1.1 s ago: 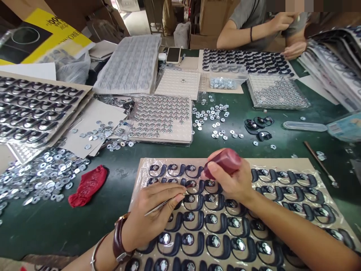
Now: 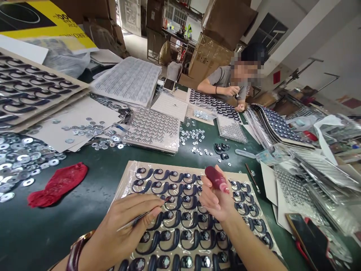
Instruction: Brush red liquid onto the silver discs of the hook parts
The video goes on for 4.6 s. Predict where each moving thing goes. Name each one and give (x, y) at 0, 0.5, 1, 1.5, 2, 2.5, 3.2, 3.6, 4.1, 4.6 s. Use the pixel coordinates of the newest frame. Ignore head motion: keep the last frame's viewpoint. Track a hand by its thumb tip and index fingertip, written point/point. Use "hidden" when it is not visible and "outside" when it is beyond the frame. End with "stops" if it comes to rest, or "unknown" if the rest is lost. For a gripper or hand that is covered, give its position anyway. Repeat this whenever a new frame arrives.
red squeeze bottle: (217, 180) (216, 188) (213, 199) (218, 177) (227, 155) (221, 159) stops
thin metal-handled brush: (140, 218) (130, 222) (129, 215) (130, 212) (119, 212) (49, 192) (180, 184) (182, 198) stops
red cloth rag: (60, 184) (60, 184) (60, 184) (60, 184) (60, 184) (63, 183) (202, 164) (190, 179) stops
left hand: (155, 214)/(163, 206) (146, 220)/(155, 209) (143, 215)/(152, 202) (145, 212)/(153, 198) (134, 208)/(145, 200) (60, 194)/(52, 184) (181, 183)/(186, 174) (169, 195)/(180, 185) (172, 194)/(178, 186) (176, 192)/(179, 187)
right hand: (217, 168)/(213, 187) (215, 174)/(213, 198) (211, 194)/(208, 209) (215, 186)/(221, 187) (217, 159)/(217, 159) (196, 174)/(198, 176) (200, 163)/(196, 150) (193, 183)/(186, 181) (195, 186)/(188, 185) (196, 184)/(188, 187)

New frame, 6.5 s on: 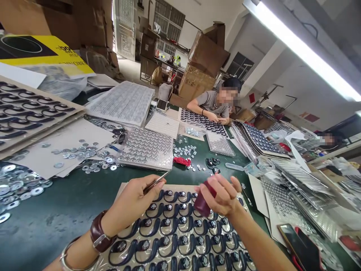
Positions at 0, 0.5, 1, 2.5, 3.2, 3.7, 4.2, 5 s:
red squeeze bottle: (206, 197) (220, 180) (211, 178) (211, 173) (216, 180) (198, 157) (191, 167) (189, 175)
thin metal-handled brush: (156, 181) (156, 183) (155, 183) (153, 182) (152, 181) hidden hidden (174, 194)
left hand: (163, 184)/(163, 188) (163, 185)/(158, 196) (163, 185)/(161, 193) (162, 185)/(152, 198) (160, 182)/(160, 190) unknown
right hand: (202, 189)/(201, 189) (216, 180)/(213, 170) (216, 173)/(203, 175) (218, 166)/(206, 173) (214, 169)/(213, 187) (196, 155)/(195, 156) (187, 171)/(189, 160) (183, 175)/(182, 176)

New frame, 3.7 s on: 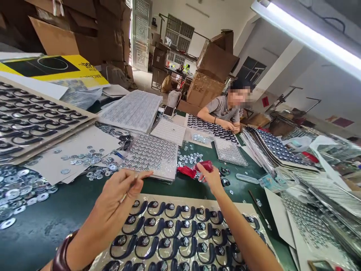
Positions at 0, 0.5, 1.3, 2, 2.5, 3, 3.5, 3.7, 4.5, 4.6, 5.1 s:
red squeeze bottle: (205, 167) (196, 178) (194, 186) (190, 191) (191, 190) (193, 188) (193, 187) (194, 187) (193, 189) (195, 186) (206, 189)
thin metal-handled brush: hidden hidden (175, 209) (174, 213) (175, 211) (174, 211) (175, 208) (174, 209) (155, 206) (154, 215) (180, 222)
right hand: (202, 165)/(201, 166) (192, 182)/(194, 170) (186, 187)/(185, 188) (181, 195)/(182, 192) (183, 192)/(183, 191) (184, 190)/(185, 191) (185, 189)/(185, 197) (186, 187)/(186, 196) (184, 193)/(184, 192) (186, 191)/(186, 190) (200, 188)/(199, 191)

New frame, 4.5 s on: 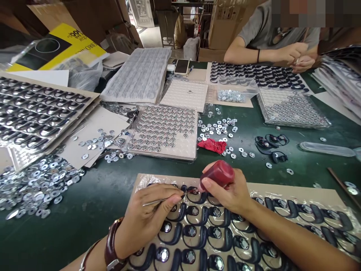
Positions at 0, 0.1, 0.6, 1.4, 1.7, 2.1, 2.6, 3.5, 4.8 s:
red squeeze bottle: (218, 175) (221, 171) (241, 177) (243, 182) (241, 182) (243, 178) (243, 178) (246, 179) (247, 199)
thin metal-handled brush: (161, 200) (159, 214) (199, 223) (216, 205) (216, 204) (216, 203) (215, 202) (214, 202) (218, 225)
left hand: (175, 198)/(183, 197) (176, 210)/(184, 206) (196, 265)/(206, 241) (220, 240)/(223, 222) (220, 241)/(223, 223) (215, 237)/(222, 223) (215, 239)/(220, 222) (213, 223)/(220, 216) outside/(224, 256)
right hand: (204, 182)/(205, 178) (206, 181)/(207, 176) (230, 178)/(228, 178) (227, 185)/(229, 179) (226, 185)/(227, 178) (228, 180)/(230, 175) (228, 178)/(229, 176) (230, 181)/(231, 180) (230, 204)/(231, 197)

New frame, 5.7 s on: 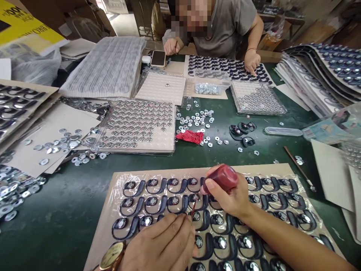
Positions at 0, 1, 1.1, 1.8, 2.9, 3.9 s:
red squeeze bottle: (221, 180) (221, 181) (221, 181) (218, 181) (221, 203) (225, 195)
thin metal-handled brush: (193, 210) (191, 211) (190, 212) (192, 211) (194, 237) (196, 233)
left hand: (194, 249)/(197, 232) (188, 243)/(195, 228) (185, 239)/(195, 227) (188, 250)/(196, 233) outside/(201, 266) outside/(197, 261)
right hand: (206, 183)/(206, 180) (207, 183)/(208, 186) (207, 184)/(207, 187) (205, 185)/(205, 182) (207, 210)/(206, 204) (209, 202)/(209, 200)

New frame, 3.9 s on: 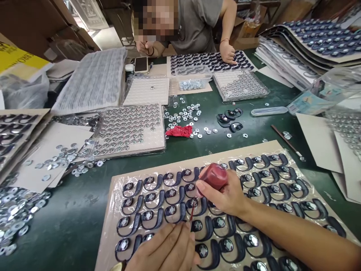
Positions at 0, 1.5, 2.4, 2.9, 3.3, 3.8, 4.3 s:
red squeeze bottle: (213, 178) (211, 185) (218, 213) (218, 209) (222, 208) stops
thin metal-handled brush: (191, 217) (166, 248) (196, 247) stops
left hand: (196, 257)/(194, 240) (178, 234)/(188, 228) outside outside outside outside outside
right hand: (198, 186)/(200, 185) (196, 195)/(197, 189) (204, 224)/(204, 213) (203, 217)/(204, 209) (206, 215)/(205, 208) stops

